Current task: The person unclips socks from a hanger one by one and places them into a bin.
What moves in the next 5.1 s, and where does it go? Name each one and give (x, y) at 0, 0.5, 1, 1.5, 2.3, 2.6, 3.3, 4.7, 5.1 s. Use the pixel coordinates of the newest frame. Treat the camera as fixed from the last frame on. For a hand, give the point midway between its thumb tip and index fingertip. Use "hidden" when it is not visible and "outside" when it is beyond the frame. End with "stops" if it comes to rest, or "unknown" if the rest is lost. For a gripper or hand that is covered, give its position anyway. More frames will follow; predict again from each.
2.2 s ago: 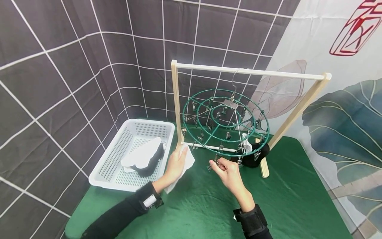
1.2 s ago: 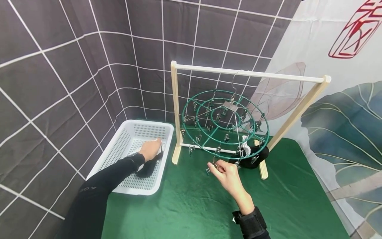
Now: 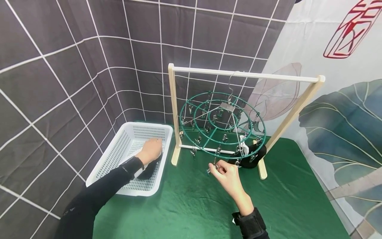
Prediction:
white sock: (143, 153) (137, 160) stops
black sock: (244, 163) (244, 163) (244, 163) (244, 163) (244, 163) (244, 163) (244, 163) (210, 170) (209, 171)
left hand: (163, 145) (177, 133) (214, 154) (215, 154) (203, 148) (209, 148) (197, 144) (209, 165) (209, 164)
right hand: (217, 170) (216, 171) (215, 170) (214, 171) (229, 154) (225, 158) (224, 159) stops

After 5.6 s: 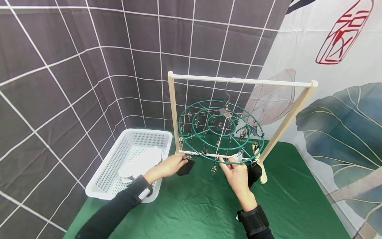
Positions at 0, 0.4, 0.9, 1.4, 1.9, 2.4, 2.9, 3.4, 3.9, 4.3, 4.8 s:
black sock: (185, 167) (167, 157) (157, 156) (156, 156) (154, 156) (151, 155) stops
left hand: (189, 161) (168, 149) (157, 150) (158, 153) (157, 152) (184, 138) (215, 156) (207, 154) (201, 146) (217, 155) (209, 155)
right hand: (227, 165) (227, 165) (228, 166) (229, 166) (229, 166) (228, 167) (227, 167) (254, 167) (245, 167) (233, 169) (231, 173)

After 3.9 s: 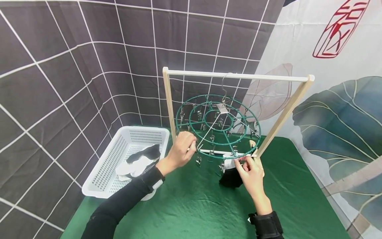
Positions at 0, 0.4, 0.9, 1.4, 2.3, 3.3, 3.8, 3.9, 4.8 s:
black sock: (230, 178) (230, 178) (230, 178) (230, 178) (200, 185) (199, 178) (174, 158) (166, 154) (156, 155)
left hand: (197, 143) (214, 152) (206, 152) (197, 143) (202, 168) (195, 166) (173, 147) (167, 144) (156, 148)
right hand: (242, 163) (230, 165) (228, 170) (223, 169) (218, 169) (223, 170) stops

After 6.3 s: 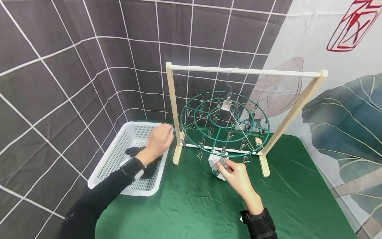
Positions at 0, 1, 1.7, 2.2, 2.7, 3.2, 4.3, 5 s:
white sock: (216, 165) (216, 165) (216, 165) (216, 165) (208, 178) (205, 178) (196, 180) (157, 152)
left hand: (174, 131) (209, 155) (208, 153) (184, 144) (202, 160) (213, 170) (202, 170) (166, 137)
right hand: (227, 169) (234, 161) (220, 154) (220, 156) (223, 157) (228, 159) (233, 160) (234, 161)

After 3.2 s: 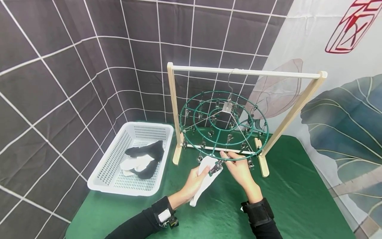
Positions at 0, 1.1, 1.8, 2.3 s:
white sock: (207, 178) (198, 180) (159, 152) (145, 159)
left hand: (213, 170) (202, 170) (166, 137) (152, 140)

